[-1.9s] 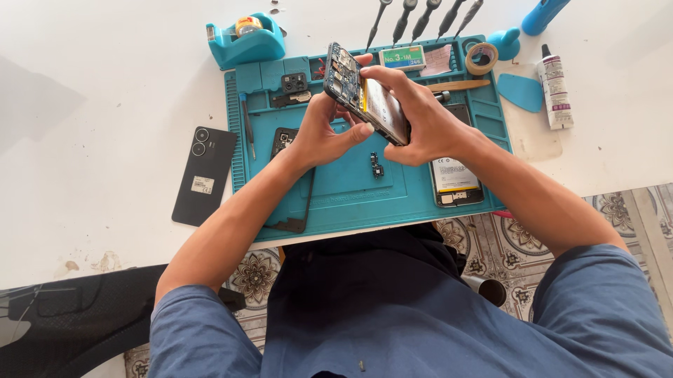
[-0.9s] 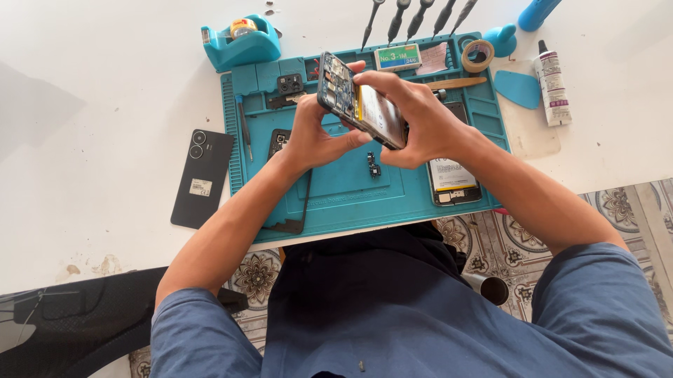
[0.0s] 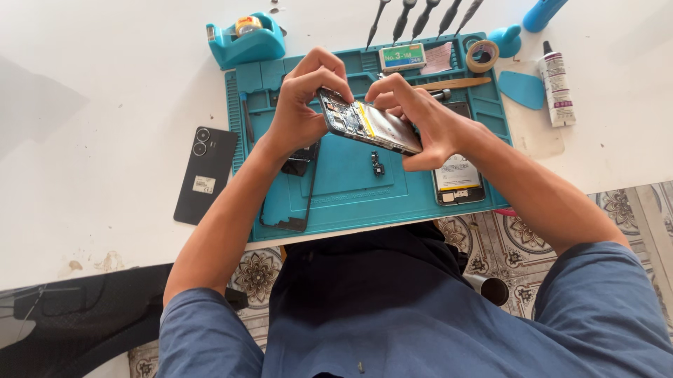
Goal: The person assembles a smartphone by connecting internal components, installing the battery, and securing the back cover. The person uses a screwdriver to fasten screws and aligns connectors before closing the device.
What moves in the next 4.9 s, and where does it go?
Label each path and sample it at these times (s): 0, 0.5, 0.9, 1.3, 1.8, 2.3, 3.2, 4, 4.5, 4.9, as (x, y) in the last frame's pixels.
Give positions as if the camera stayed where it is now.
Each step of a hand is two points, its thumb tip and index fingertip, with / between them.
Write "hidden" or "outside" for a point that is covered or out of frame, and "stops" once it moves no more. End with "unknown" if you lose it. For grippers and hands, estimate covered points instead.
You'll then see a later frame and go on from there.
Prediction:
opened smartphone with yellow-edged battery and exposed circuit board: (369, 122) (369, 121) (363, 67) (331, 54) (366, 83) (373, 77) (364, 94) (334, 163) (324, 160) (319, 168)
black plastic phone inner frame: (291, 181) (291, 181) (291, 181) (291, 181) (291, 181) (291, 181) (236, 180) (186, 173) stops
tiny silver phone component: hidden hidden hidden hidden hidden hidden (281, 162) (293, 163) (325, 85) (342, 133)
left hand: (358, 116)/(351, 100) (360, 116)/(352, 101) (353, 88)/(362, 74) (319, 57)/(333, 50) (335, 72)/(359, 84) (291, 241)/(319, 122) (247, 159)/(220, 127) (295, 165)/(285, 160) (324, 91)/(320, 86) (331, 143)/(329, 135)
right hand: (406, 158)/(372, 94) (407, 154)/(374, 93) (371, 119)/(390, 41) (387, 85)/(384, 62) (380, 92)/(378, 86) (388, 78)/(383, 73) (380, 96)/(378, 93) (344, 163)/(360, 150) (338, 154)/(361, 169) (346, 148)/(347, 130)

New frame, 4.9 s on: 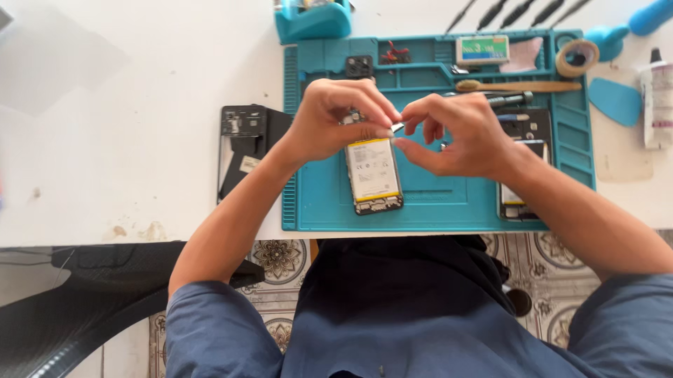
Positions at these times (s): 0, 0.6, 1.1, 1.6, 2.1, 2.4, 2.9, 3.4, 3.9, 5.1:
opened smartphone with yellow-edged battery and exposed circuit board: (371, 160) (371, 160) (371, 160) (371, 160) (366, 159) (361, 164) (363, 163) (371, 168) (384, 123) (342, 81)
tiny silver phone component: (397, 127) (392, 123) (385, 119) (393, 124) (404, 101) (407, 102) (393, 158) (381, 176) (390, 135) (400, 106)
left hand: (385, 137)/(385, 127) (389, 140)/(382, 121) (385, 128)/(390, 110) (388, 135)/(387, 114) (337, 203)/(381, 119) (336, 207)/(372, 127) (346, 206)/(366, 128) (350, 212)/(407, 102) (344, 70)/(366, 51) (339, 65)/(350, 39)
right hand: (398, 143)/(402, 124) (408, 139)/(395, 117) (404, 142)/(387, 122) (399, 125)/(392, 124) (413, 97)/(410, 106) (415, 95)/(412, 105) (399, 151)/(400, 161) (384, 176)/(385, 179) (395, 132)/(392, 138) (405, 109)/(406, 103)

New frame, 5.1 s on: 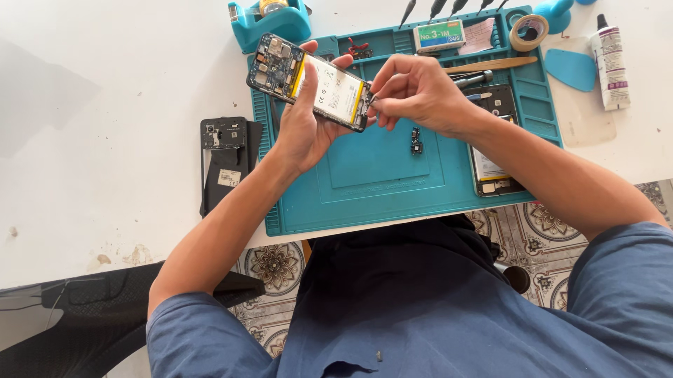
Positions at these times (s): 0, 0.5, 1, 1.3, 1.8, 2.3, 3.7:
tiny silver phone component: (371, 101) (365, 97) (362, 100) (356, 109) (363, 117) (363, 124) (360, 108)
left hand: (306, 67)/(314, 42) (352, 112)/(307, 33) (336, 92)/(333, 53) (328, 79)/(331, 56) (335, 81)/(338, 61) (341, 84)/(342, 64) (324, 78)/(323, 56)
right hand: (377, 103)/(377, 97) (372, 106)/(356, 87) (370, 104)/(361, 97) (368, 124)/(352, 104) (367, 128)/(364, 113) (372, 126)/(367, 122) (369, 115)/(368, 110)

